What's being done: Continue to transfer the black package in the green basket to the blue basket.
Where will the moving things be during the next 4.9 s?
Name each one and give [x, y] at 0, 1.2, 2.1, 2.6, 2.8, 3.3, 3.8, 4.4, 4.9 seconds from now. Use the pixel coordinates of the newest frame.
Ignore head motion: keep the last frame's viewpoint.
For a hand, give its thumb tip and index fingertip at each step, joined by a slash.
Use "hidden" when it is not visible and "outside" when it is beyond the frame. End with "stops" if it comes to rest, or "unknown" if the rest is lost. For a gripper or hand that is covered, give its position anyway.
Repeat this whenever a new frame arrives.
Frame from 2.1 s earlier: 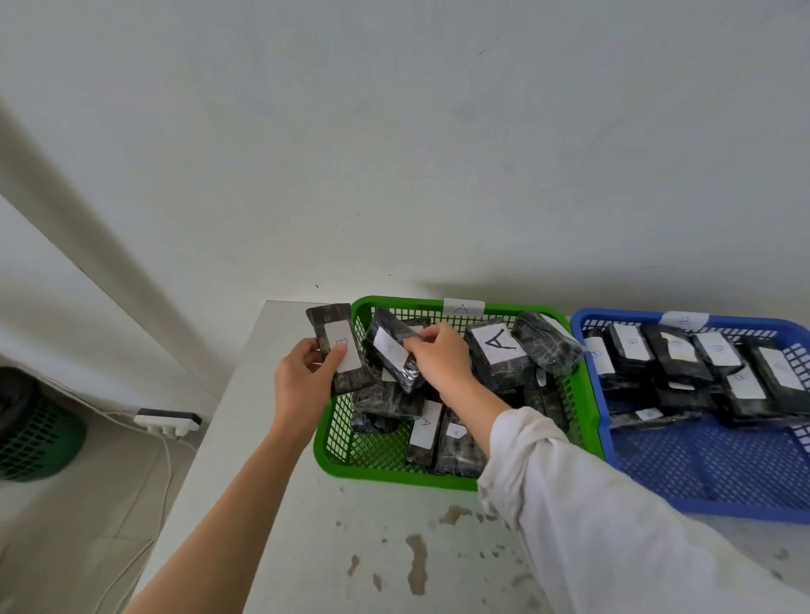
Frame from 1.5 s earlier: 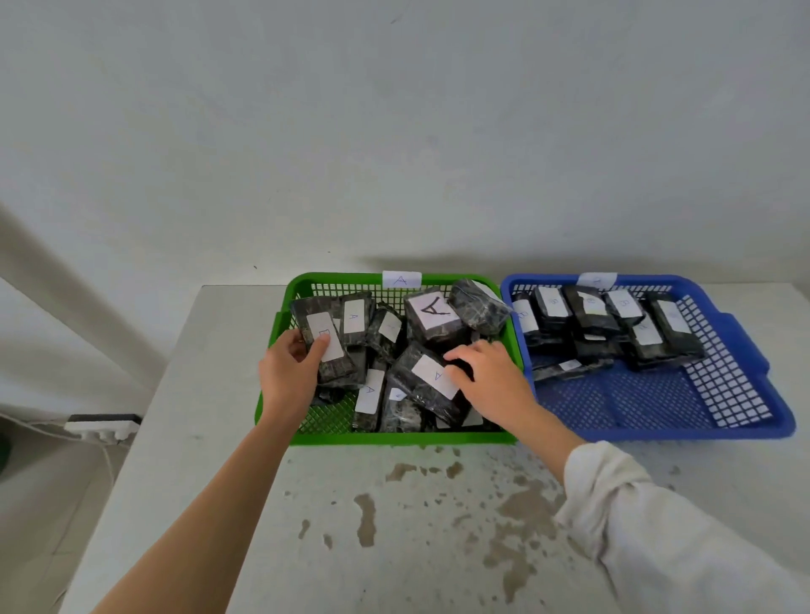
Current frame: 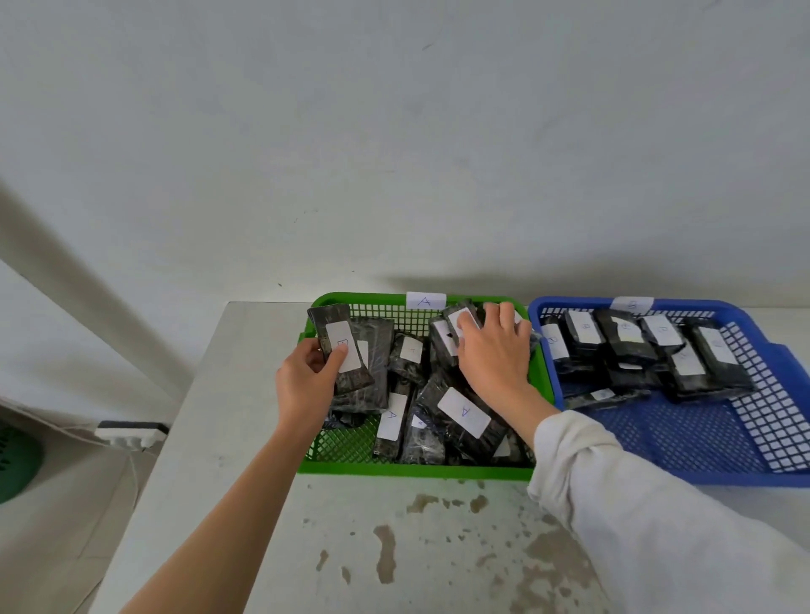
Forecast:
flat black package with B label: [342, 347] [307, 350] [305, 358] [287, 355] [284, 354] [284, 354] [285, 351] [358, 290] [385, 270]
large flat black package with A label: [370, 363] [397, 345] [486, 410] stops
long thick black package with B label: hidden [345, 376] [345, 376] [340, 374] [344, 372] [337, 398] [333, 390] [422, 300] [425, 298]
left hand: [346, 339]/[342, 346] [312, 343]/[308, 345] [307, 346]/[305, 357] [297, 351]/[295, 355] [298, 352]/[295, 353] [297, 351]/[295, 352] [296, 347]/[295, 350] [358, 285]/[333, 251] [423, 280]/[413, 294]
right hand: [467, 336]/[467, 317] [410, 299]/[417, 267] [395, 358]/[387, 342] [338, 372]/[340, 327] [342, 370]/[359, 318] [345, 361]/[354, 358] [335, 360]/[343, 335] [435, 259]/[449, 245] [430, 249]/[439, 236]

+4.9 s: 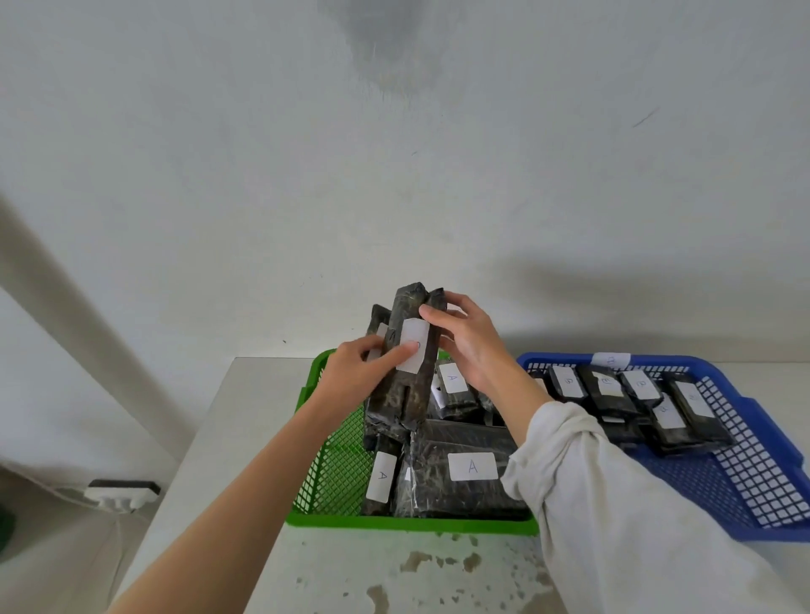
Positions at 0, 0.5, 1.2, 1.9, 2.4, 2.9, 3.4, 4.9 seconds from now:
flat black package with B label: [378, 332] [548, 388] [588, 413] [668, 463] [697, 493] [723, 495] [729, 500] [729, 500]
large flat black package with A label: [468, 467] [468, 467] [468, 467] [468, 467] [468, 467] [468, 467] [468, 467] [451, 418]
long thick black package with B label: [409, 357] [586, 413] [696, 493] [670, 500] stops
slim black package with white label: [399, 406] [399, 406] [399, 406] [399, 406] [399, 406] [399, 406] [399, 406] [347, 405]
left hand: [413, 339]/[405, 351] [598, 407]/[579, 408] [587, 423]/[578, 397] [671, 455]/[665, 435] [545, 437]/[519, 412] [544, 441]/[519, 414] [527, 434]/[510, 413] [331, 414]/[331, 387]
right hand: [420, 312]/[428, 300] [590, 392]/[575, 388] [683, 488]/[653, 463] [683, 440]/[668, 421] [711, 468]/[689, 464] [673, 502]/[656, 489] [598, 454]/[588, 444] [444, 375]/[441, 365]

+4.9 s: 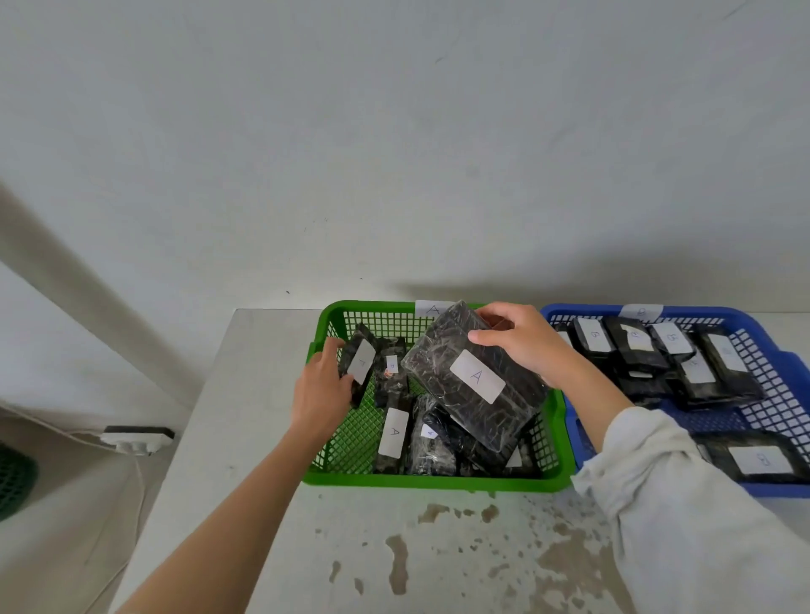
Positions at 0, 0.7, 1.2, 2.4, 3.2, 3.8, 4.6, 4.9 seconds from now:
medium black package with A label: [466, 437] [466, 437] [466, 437] [466, 437] [466, 437] [466, 437] [388, 400] [350, 422]
large flat black package with A label: [475, 377] [506, 368] [514, 358] hidden [373, 367] stops
small black package with tiny B label: [391, 371] [391, 371] [410, 364] [427, 340] [620, 445] [625, 457] stops
left hand: [343, 371]/[341, 343] [368, 375]/[364, 370] [412, 366]/[393, 359] [419, 322]/[405, 319] [575, 417]/[532, 388] [568, 408]/[542, 390] [369, 373]/[362, 355] [354, 381]/[358, 367]
right hand: [466, 331]/[462, 320] [507, 323]/[504, 310] [521, 312]/[520, 301] [451, 313]/[441, 315] [616, 426]/[592, 413] [588, 416]/[591, 407] [459, 407]/[453, 394] [436, 425]/[467, 409]

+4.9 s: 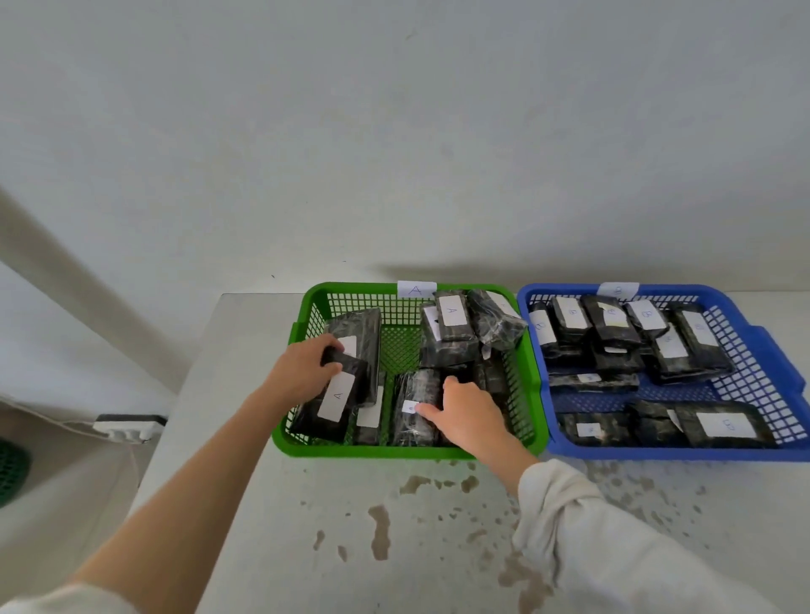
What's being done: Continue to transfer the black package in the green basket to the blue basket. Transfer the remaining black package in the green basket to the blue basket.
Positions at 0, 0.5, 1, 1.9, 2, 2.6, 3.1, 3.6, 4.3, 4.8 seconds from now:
black box package with bold A label: [440, 337] [440, 337] [440, 337] [393, 338] [386, 338] [387, 354] [388, 409] stops
small black package with A label: [453, 315] [453, 315] [453, 315] [412, 321] [406, 323] [417, 348] [430, 416] stops
rounded shiny black package with A label: [496, 318] [496, 318] [496, 318] [496, 318] [496, 318] [490, 319] [479, 351] [470, 402] [480, 402] [480, 402]
shiny black package with tiny label: [416, 408] [412, 394] [360, 347] [338, 338] stops
black box package with tiny B label: hidden hidden hidden hidden [441, 343] [441, 343] [441, 343] [441, 343] [448, 332] [380, 301]
left hand: [337, 359]/[341, 346] [386, 362]/[376, 349] [364, 329]/[343, 305] [404, 310]/[389, 310] [398, 310]/[377, 306] [420, 334]/[387, 322] [418, 387]/[406, 363] [413, 371]/[400, 361] [455, 354]/[420, 336] [392, 314]/[368, 314]
right hand: [417, 400]/[448, 386] [404, 388]/[427, 375] [438, 335]/[448, 323] [416, 368]/[425, 331] [451, 348]/[461, 317] [484, 324]/[505, 300] [476, 346]/[499, 324] [476, 416]/[472, 376] [483, 341]/[484, 328] [470, 355]/[488, 317]

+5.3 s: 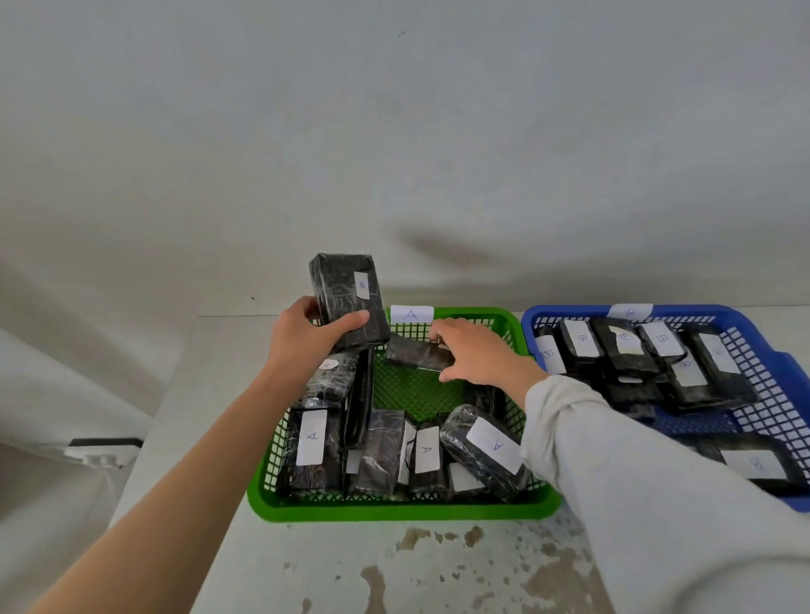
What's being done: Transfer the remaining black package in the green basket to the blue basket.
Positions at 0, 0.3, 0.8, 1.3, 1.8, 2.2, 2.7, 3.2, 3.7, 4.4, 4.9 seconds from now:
rounded shiny black package with A label: [487, 449] [487, 449] [487, 449] [487, 449] [487, 449] [487, 449] [487, 449] [468, 462] [384, 371] [429, 366] [427, 378]
black box package with tiny B label: [349, 300] [377, 314] [641, 370] [722, 429] [682, 441] [604, 458] stops
long narrow black package: [424, 354] [451, 365] stops
long black package with tiny B label: hidden hidden hidden hidden hidden hidden hidden hidden [483, 420] [496, 370] [507, 367]
thin black package with A label: [466, 479] [466, 479] [466, 479] [466, 479] [466, 479] [466, 479] [466, 479] [466, 479] [466, 479] [469, 452] [468, 446]
left hand: [366, 308]/[342, 302] [393, 321]/[373, 318] [650, 386]/[598, 367] [558, 400]/[518, 361] [553, 403]/[517, 365] [554, 402]/[519, 366] [543, 392]/[512, 370] [450, 457]/[449, 418] [376, 376]/[356, 364] [424, 363]/[400, 360] [477, 416]/[445, 400]
right hand: [436, 378]/[430, 336] [440, 342]/[441, 342] [655, 365]/[636, 352] [715, 405]/[697, 387] [685, 420]/[668, 406] [602, 440]/[584, 427] [610, 409]/[604, 409] [499, 392]/[488, 381] [490, 404]/[458, 394] [510, 359]/[490, 351] [524, 356]/[512, 342]

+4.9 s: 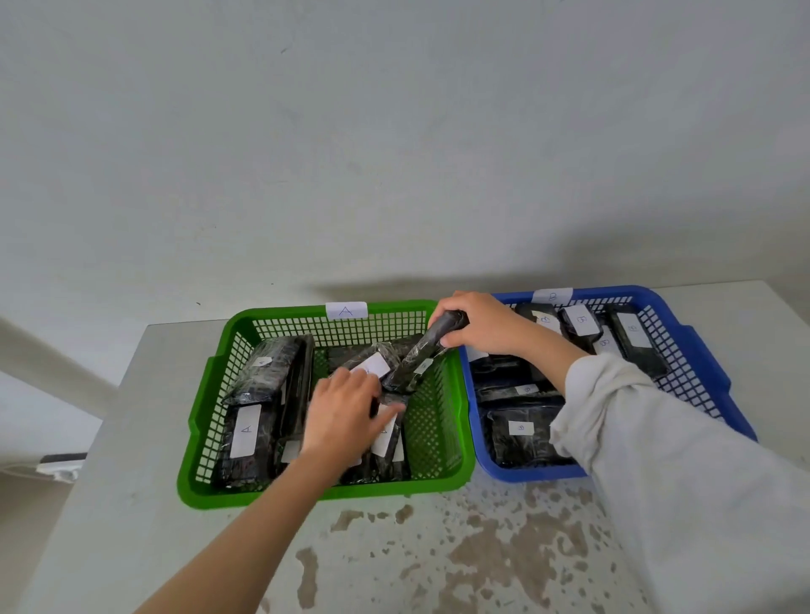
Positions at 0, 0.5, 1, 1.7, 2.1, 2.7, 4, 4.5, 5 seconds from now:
long black package with tiny B label: [424, 353] [445, 334] [545, 326] [649, 378] [616, 392] [610, 392] [604, 391] [636, 384] [638, 434]
thin black package with A label: [386, 428] [361, 401] [365, 417] [371, 439] stops
left hand: [401, 401]/[375, 388] [367, 381]/[353, 373] [420, 402]/[416, 391] [484, 377]/[445, 347] [476, 382]/[443, 350] stops
right hand: [440, 342]/[428, 329] [474, 302]/[478, 289] [585, 291]/[588, 287] [698, 349]/[678, 341] [641, 392]/[644, 367] [652, 389]/[642, 369] [593, 396]/[582, 361] [623, 368]/[606, 370] [620, 421]/[603, 418]

